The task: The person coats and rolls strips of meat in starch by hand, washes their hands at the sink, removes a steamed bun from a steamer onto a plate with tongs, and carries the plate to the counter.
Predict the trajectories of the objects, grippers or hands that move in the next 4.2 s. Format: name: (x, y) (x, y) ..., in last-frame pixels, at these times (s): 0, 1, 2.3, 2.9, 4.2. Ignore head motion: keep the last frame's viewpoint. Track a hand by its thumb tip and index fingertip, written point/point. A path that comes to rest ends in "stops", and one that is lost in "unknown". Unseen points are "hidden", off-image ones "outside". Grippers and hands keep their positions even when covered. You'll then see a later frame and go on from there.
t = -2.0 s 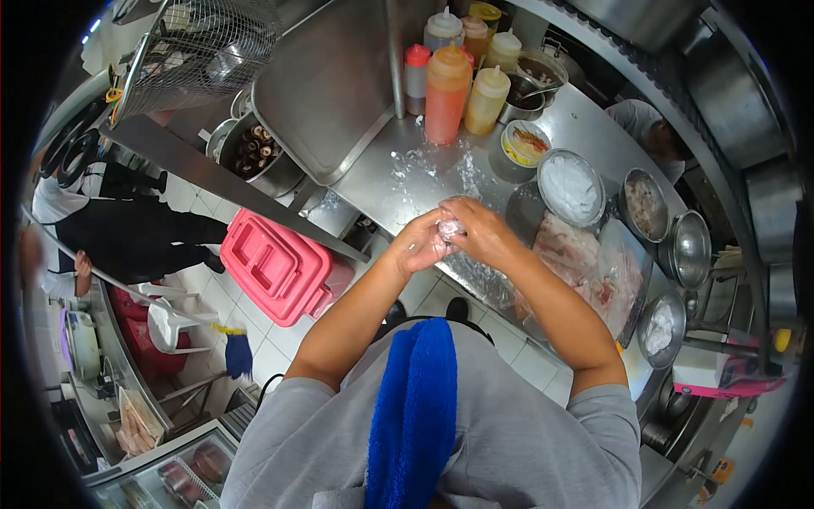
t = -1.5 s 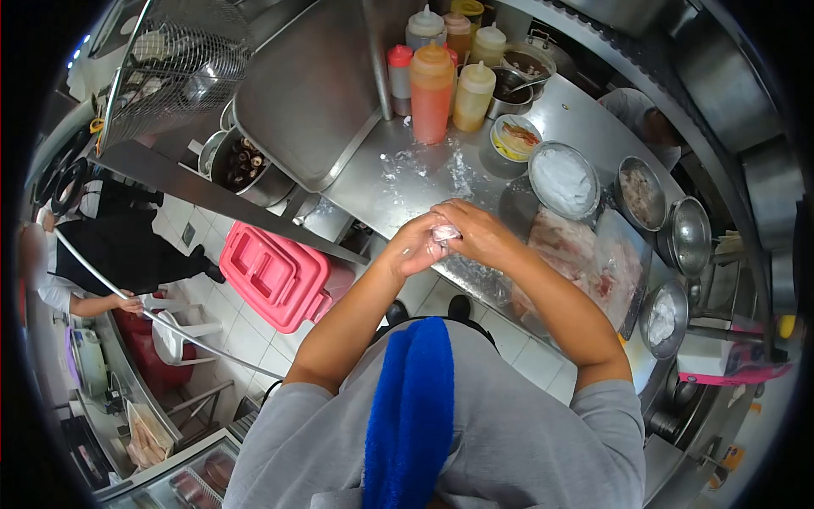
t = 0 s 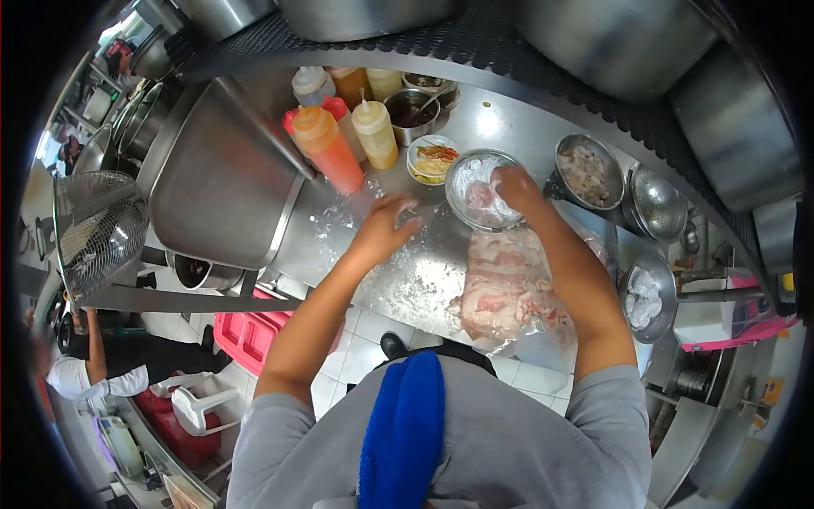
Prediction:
left hand: (416, 223)/(412, 205) (332, 300)/(327, 290) (314, 317)/(306, 303) (279, 346)/(271, 331) (244, 323)/(240, 311)
right hand: (501, 186)/(495, 181) (483, 199)/(475, 184) (507, 178)/(495, 160) (489, 197)/(485, 178) (501, 199)/(492, 185)

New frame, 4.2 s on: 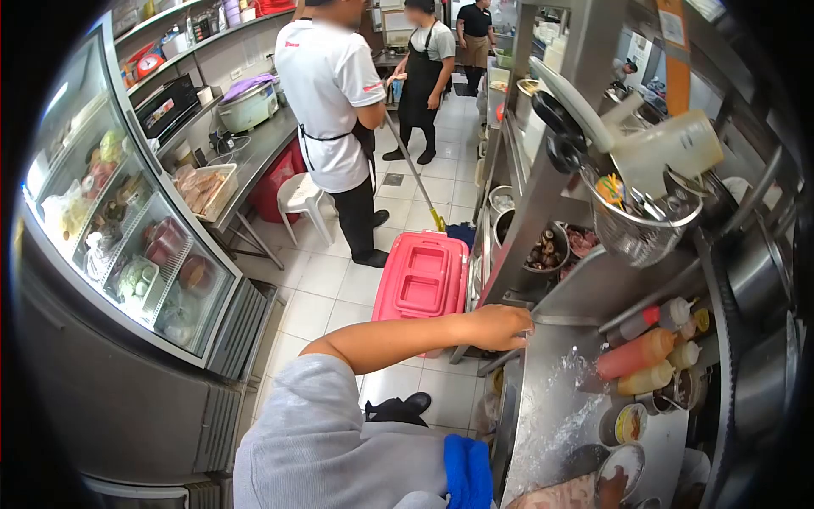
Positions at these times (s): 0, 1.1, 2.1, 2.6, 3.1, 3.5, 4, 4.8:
left hand: (526, 346)/(530, 335) (557, 401)/(565, 396) (608, 445)/(621, 443) (589, 479)/(600, 477) outside outside outside outside
right hand: (603, 479)/(613, 468) outside outside outside outside outside outside outside

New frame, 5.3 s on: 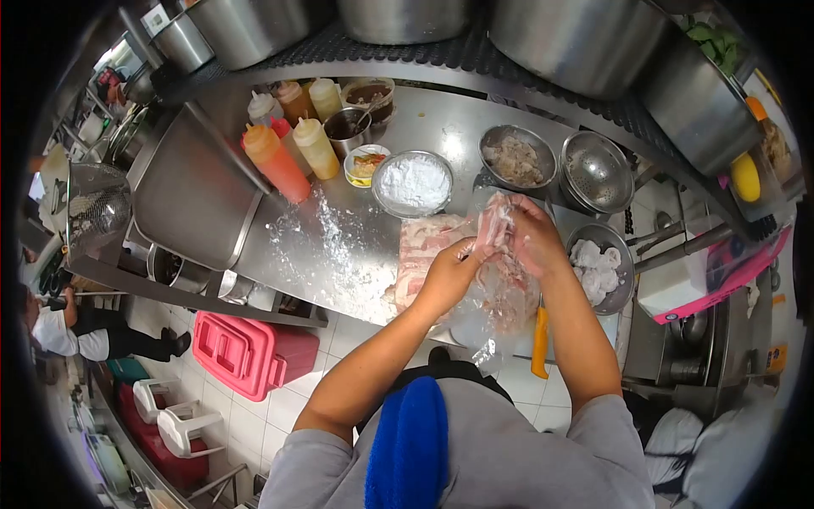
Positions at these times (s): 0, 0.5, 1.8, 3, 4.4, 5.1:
clear plastic meat wrapping: (501, 282) (505, 261) (496, 267) stops
long raw meat strip: (495, 227) (475, 264) (429, 185) (291, 259) (257, 241) (257, 260)
left hand: (489, 249)/(492, 245) (469, 244)/(475, 235) (402, 114)/(419, 115) (297, 216)/(298, 215) (286, 225)/(290, 216) (272, 232)/(273, 222)
right hand: (506, 206)/(497, 201) (489, 277)/(489, 266) (454, 228)/(443, 221) (339, 294)/(335, 296) (305, 266)/(297, 255) (323, 291)/(316, 279)

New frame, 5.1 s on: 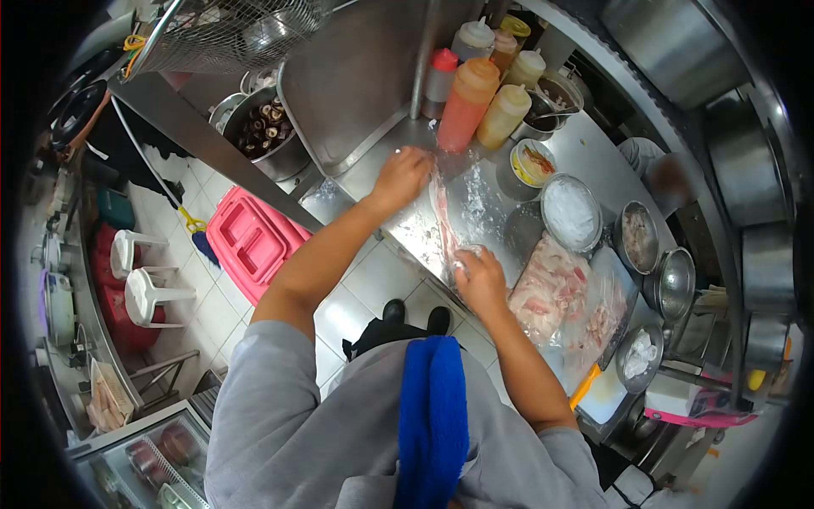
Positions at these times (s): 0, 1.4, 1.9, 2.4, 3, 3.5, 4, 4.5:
long raw meat strip: (444, 219) (451, 234) stops
left hand: (424, 173)/(430, 163) (640, 460)/(653, 453) (653, 441)/(653, 436) outside outside outside outside outside
right hand: (461, 270)/(461, 255) (633, 481)/(637, 473) (672, 439)/(671, 434) outside outside outside outside (662, 500)/(661, 499)

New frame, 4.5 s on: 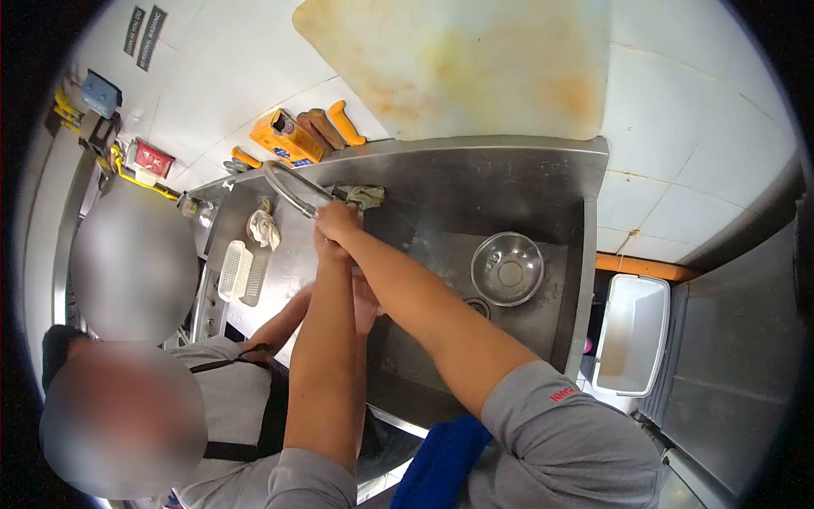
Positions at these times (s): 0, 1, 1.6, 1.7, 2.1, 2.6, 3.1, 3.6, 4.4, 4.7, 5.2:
left hand: (328, 212)/(344, 203) (346, 223)/(360, 217) (358, 226)/(363, 232) (353, 228)/(360, 235) (349, 205)/(357, 203) (382, 377)/(387, 377) (315, 493)/(306, 479) outside outside stops
right hand: (322, 218)/(328, 219) (346, 212)/(338, 225) (418, 279)/(419, 277) (438, 280)/(439, 278) (525, 348)/(520, 347) (474, 413)/(475, 396) outside (407, 445)/(414, 438) (374, 492)/(378, 487) (388, 508)/(395, 505) outside

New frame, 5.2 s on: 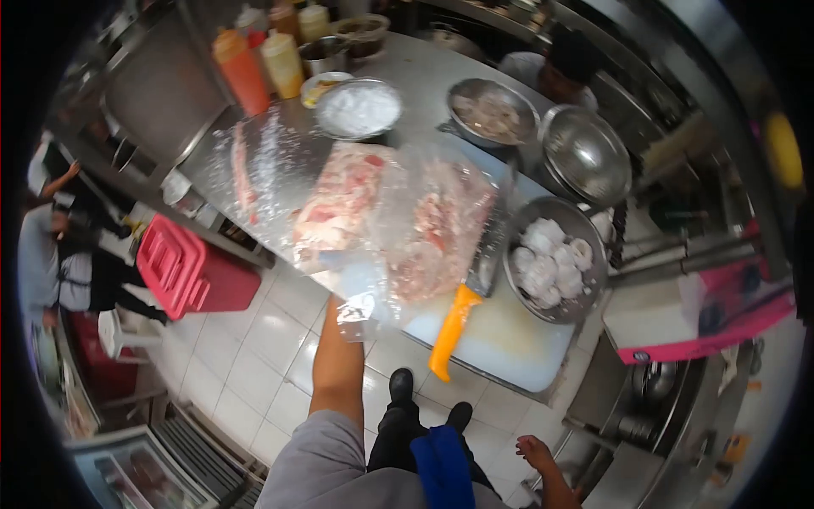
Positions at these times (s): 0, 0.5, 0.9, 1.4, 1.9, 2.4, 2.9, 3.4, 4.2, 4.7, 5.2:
round white plate: hidden hidden (450, 411) (628, 369) (704, 263) (730, 227) stops
left hand: (350, 248)/(347, 242) (345, 285)/(343, 271) (431, 422)/(421, 406) (629, 370)/(621, 362) (707, 240)/(702, 244) (681, 172)/(678, 175) (661, 160)/(658, 164) (632, 168)/(632, 172) (621, 198)/(621, 203) (616, 199)/(616, 203) (615, 197)/(615, 203)
right hand: (519, 443)/(518, 441) (542, 455)/(539, 455) (584, 456)/(581, 455) (667, 379)/(653, 383) (717, 276)/(711, 274) (735, 232)/(731, 231) (708, 193)/(704, 194) (675, 166)/(671, 168) stops

